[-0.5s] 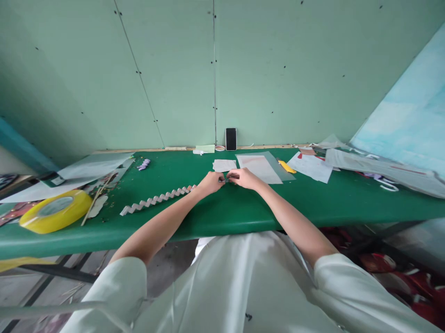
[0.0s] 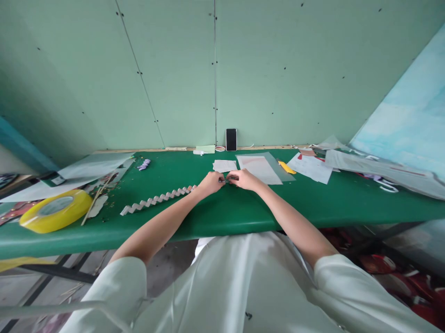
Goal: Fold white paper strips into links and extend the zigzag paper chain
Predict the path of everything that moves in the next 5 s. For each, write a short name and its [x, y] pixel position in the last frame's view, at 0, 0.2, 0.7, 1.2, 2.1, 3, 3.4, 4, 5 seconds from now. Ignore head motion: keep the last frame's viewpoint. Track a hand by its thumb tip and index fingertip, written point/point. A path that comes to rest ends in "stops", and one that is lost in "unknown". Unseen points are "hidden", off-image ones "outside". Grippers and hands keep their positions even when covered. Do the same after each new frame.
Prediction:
left hand: [224, 183]/[225, 183] [224, 183]/[225, 182] [224, 183]/[225, 182] [224, 182]/[225, 182] [222, 178]/[222, 170] [221, 172]/[221, 167] stops
right hand: [230, 181]/[226, 180] [230, 181]/[225, 180] [230, 180]/[226, 180] [230, 181]/[225, 180] [228, 175]/[223, 173] [227, 170]/[229, 160] [227, 170]/[229, 161] [228, 173]/[226, 163] [226, 171]/[225, 168]

